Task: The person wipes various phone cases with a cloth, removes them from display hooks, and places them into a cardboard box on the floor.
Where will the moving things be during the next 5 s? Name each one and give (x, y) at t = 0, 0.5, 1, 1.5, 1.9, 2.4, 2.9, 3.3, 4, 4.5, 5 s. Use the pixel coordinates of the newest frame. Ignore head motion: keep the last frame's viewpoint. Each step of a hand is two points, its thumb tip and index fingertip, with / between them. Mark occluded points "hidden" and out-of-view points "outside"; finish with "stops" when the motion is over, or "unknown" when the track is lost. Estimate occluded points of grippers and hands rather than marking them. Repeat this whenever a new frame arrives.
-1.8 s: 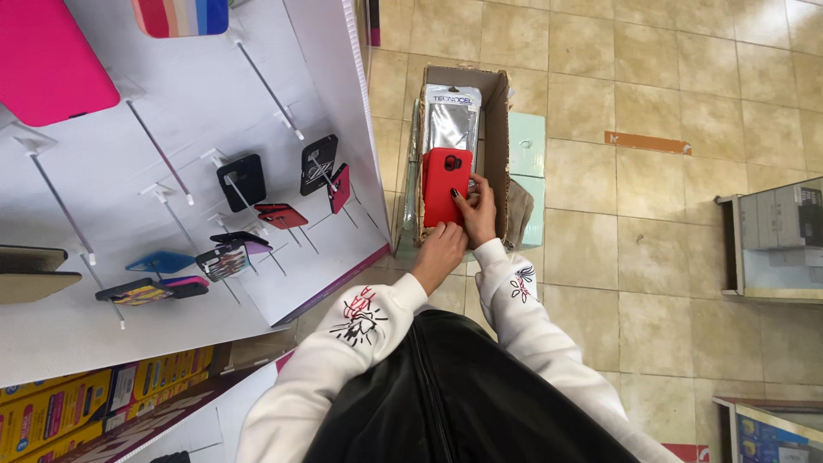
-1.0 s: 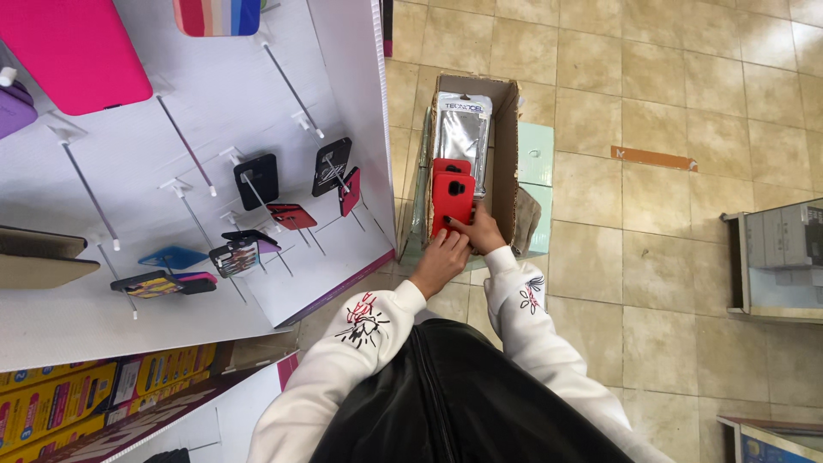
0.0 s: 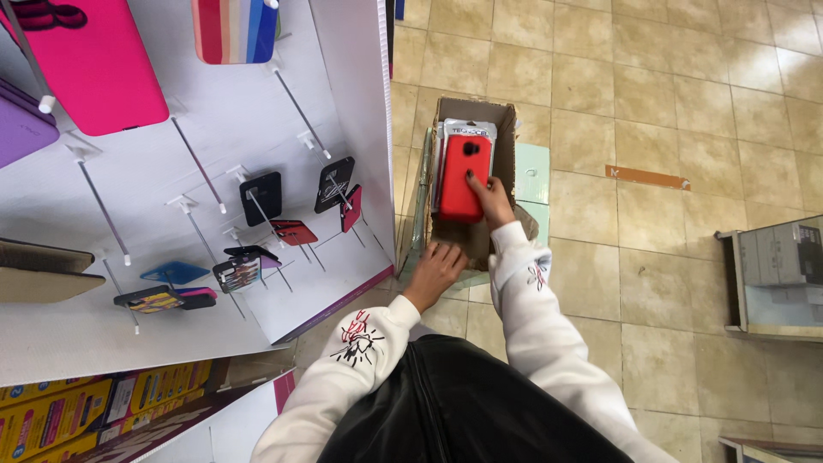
red phone case: (464, 176) (453, 164) (454, 161) stops
smooth gold phone case: (44, 286) (44, 286) (44, 286) (44, 286) (44, 286) (39, 260) (38, 335) (196, 314) (464, 223) (457, 221) (442, 211)
left hand: (462, 259)/(462, 255) (456, 257)/(456, 257) (458, 255)/(458, 259) (423, 281)/(428, 279) (298, 393)/(297, 396) (279, 462)/outside (277, 447)/(281, 452) (285, 439)/(289, 446) (351, 368)/(351, 372) (357, 381)/(356, 385) (338, 399)/(341, 404)
right hand: (459, 170)/(476, 176) (467, 158)/(489, 155) (467, 162)/(475, 152) (446, 181)/(442, 164) (263, 314)/(270, 314) (90, 263)/(81, 236) (86, 316)/(71, 304) (240, 295)/(234, 277) (471, 226)/(473, 214) (458, 222)/(473, 215) (470, 231)/(489, 213)

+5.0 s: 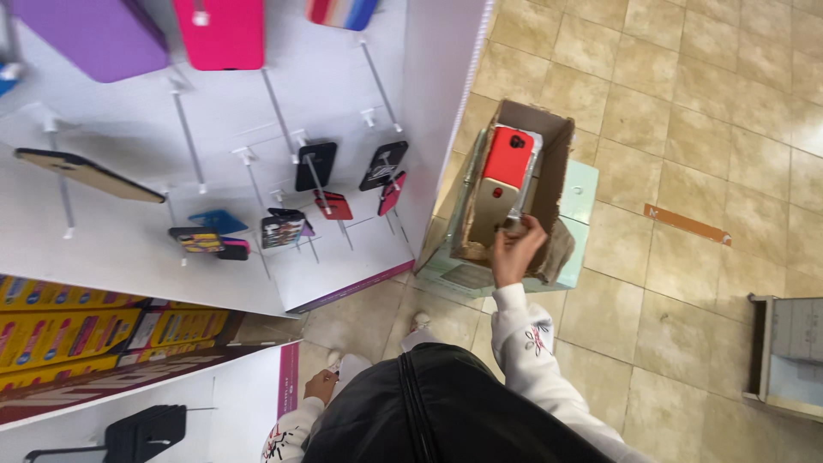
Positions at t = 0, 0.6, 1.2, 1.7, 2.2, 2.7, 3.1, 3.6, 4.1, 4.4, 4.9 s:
gold phone case with black corners: (90, 175) (90, 175) (124, 191) (227, 250) (516, 205) (484, 218) (483, 216) (471, 211) stops
left hand: (342, 368)/(343, 374) (276, 408)/(285, 412) (267, 421)/(264, 405) (275, 408)/(274, 396) (334, 352)/(330, 349) (358, 347)/(355, 354) (350, 353)/(348, 358) (261, 320)/(265, 332) (76, 289)/(146, 233) outside/(47, 168) (157, 246)/(177, 293)
right hand: (502, 230)/(524, 215) (202, 245)/(195, 235) (147, 195)/(132, 179) (248, 251)/(240, 234) (524, 218)/(533, 210) (491, 230)/(503, 216) (479, 234)/(505, 212) (475, 195)/(484, 183) (333, 181)/(288, 168) (338, 151)/(253, 118) (314, 180)/(332, 226)

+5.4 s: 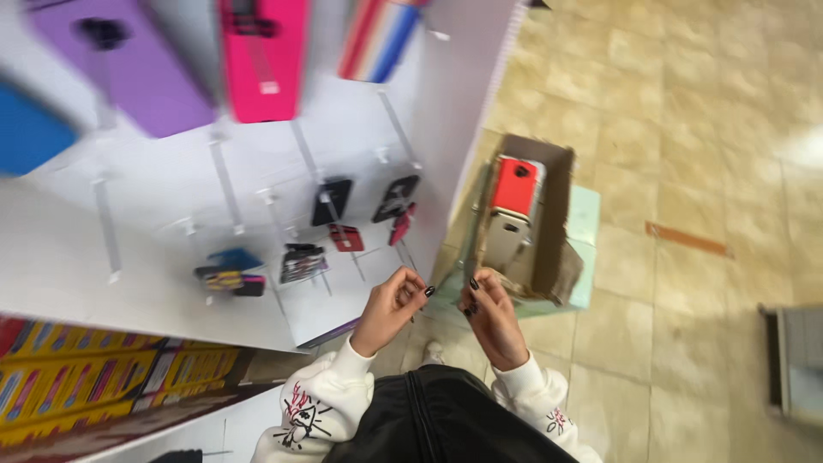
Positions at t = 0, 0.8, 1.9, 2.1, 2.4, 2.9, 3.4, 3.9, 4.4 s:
gold phone case with black corners: (504, 240) (499, 245) (425, 231) (364, 250) (324, 257) (276, 278) (279, 305) (316, 302) (288, 299)
gray-brown cleaning cloth: (568, 273) (557, 265) (433, 247) (376, 250) (315, 294) (334, 323) (298, 335) (253, 316) (280, 376)
left hand: (427, 294)/(423, 288) (489, 248)/(493, 217) (401, 222)/(421, 223) (341, 247)/(365, 227) (266, 282)/(289, 254) (252, 280)/(224, 276) (206, 355)/(278, 264) (260, 326)/(307, 282) (220, 338)/(275, 275)
right hand: (472, 286)/(475, 281) (533, 281)/(548, 253) (438, 271)/(426, 248) (377, 256)/(362, 234) (326, 315)/(301, 304) (349, 314)/(334, 284) (322, 328)/(297, 319) (280, 313)/(251, 306) (305, 360)/(289, 367)

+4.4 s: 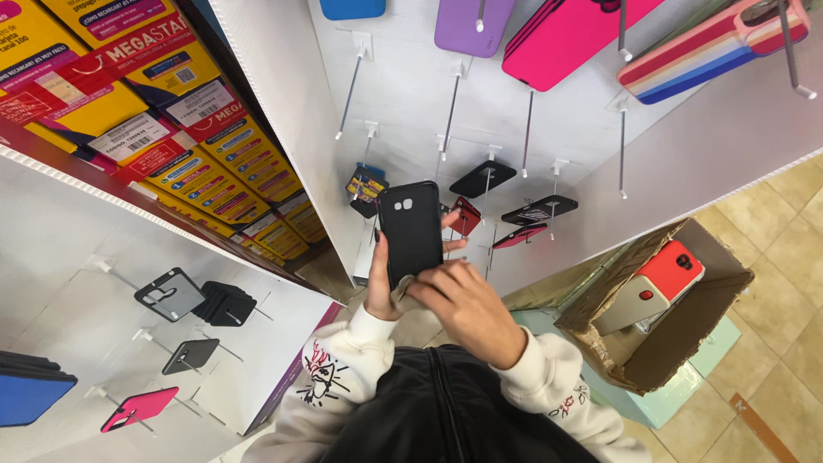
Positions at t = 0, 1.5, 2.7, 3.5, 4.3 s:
gold phone case with black corners: (411, 235) (356, 134) (367, 82) stops
gray-brown cleaning cloth: (409, 292) (413, 299) (549, 375) outside outside
left hand: (376, 231)/(440, 211) (384, 153)/(332, 111) (528, 266)/(526, 266) (633, 314)/(632, 264) (624, 322)/(636, 270)
right hand: (426, 293)/(411, 290) (427, 298)/(416, 280) (560, 377)/(563, 357) outside/(654, 448) outside/(650, 442)

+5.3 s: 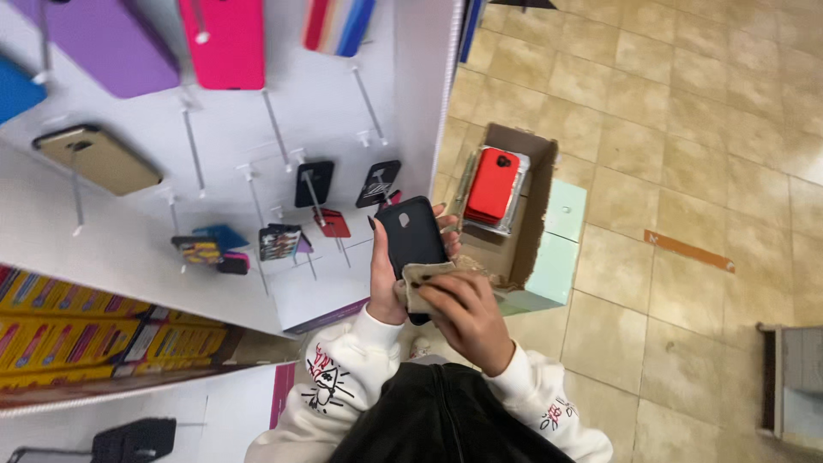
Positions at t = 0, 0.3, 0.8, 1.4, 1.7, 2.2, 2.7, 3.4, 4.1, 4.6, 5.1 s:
smooth gold phone case: (415, 251) (343, 281) (244, 292) (193, 310) (207, 293) (165, 310) (136, 266) (133, 191) (120, 177) stops
gray-brown cleaning cloth: (424, 286) (353, 298) (248, 342) (226, 352) (230, 332) (157, 316) (244, 304) (267, 326) (335, 325) (460, 331) (522, 336)
left hand: (376, 221)/(440, 208) (277, 269)/(358, 225) (161, 306)/(256, 234) (134, 297)/(194, 253) (158, 289)/(152, 284) (147, 316)/(191, 293) (107, 255)/(93, 248) (95, 182)/(84, 180) (246, 240)/(231, 235) (484, 258)/(477, 237) (512, 218)/(483, 184)
right hand: (426, 304)/(420, 291) (371, 301)/(356, 295) (257, 338)/(237, 334) (243, 344)/(221, 340) (243, 325)/(220, 318) (160, 317)/(133, 308) (258, 311)/(243, 300) (274, 326)/(264, 309) (339, 320)/(337, 305) (468, 327)/(469, 310) (530, 329)/(529, 317)

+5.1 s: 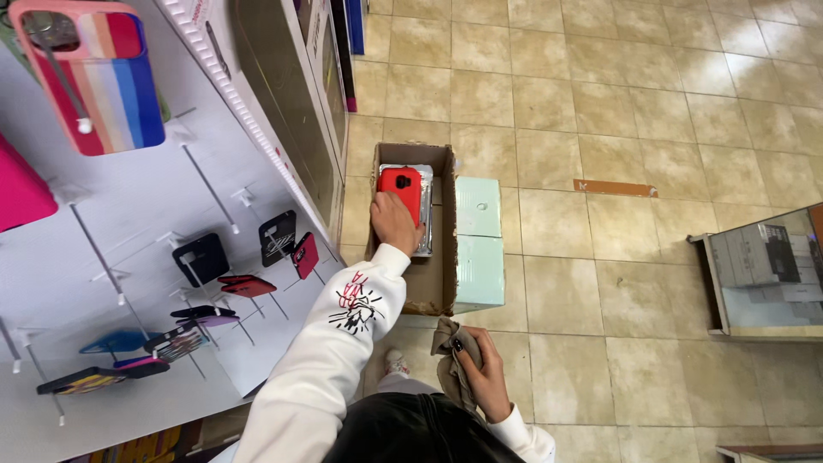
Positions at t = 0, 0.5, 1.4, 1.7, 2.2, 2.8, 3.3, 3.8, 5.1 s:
red phone case: (401, 193) (421, 199) (234, 396) (136, 432) outside outside outside (7, 302) (11, 272)
gray-brown cleaning cloth: (454, 358) (465, 319) (225, 397) outside outside outside (200, 427) (255, 384) (486, 357)
left hand: (425, 225)/(386, 199) (433, 223)/(406, 202) (217, 371)/(242, 327) (117, 435)/(192, 368) outside/(67, 448) outside/(47, 440) (31, 395)/(50, 368) (37, 271)/(40, 290) (428, 227)/(398, 206)
right hand: (460, 347)/(456, 334) (474, 309)/(479, 288) (227, 373)/(193, 380) outside (170, 441)/(143, 436) (72, 460)/outside (206, 431)/(199, 413) (267, 383)/(251, 368) (505, 353)/(505, 341)

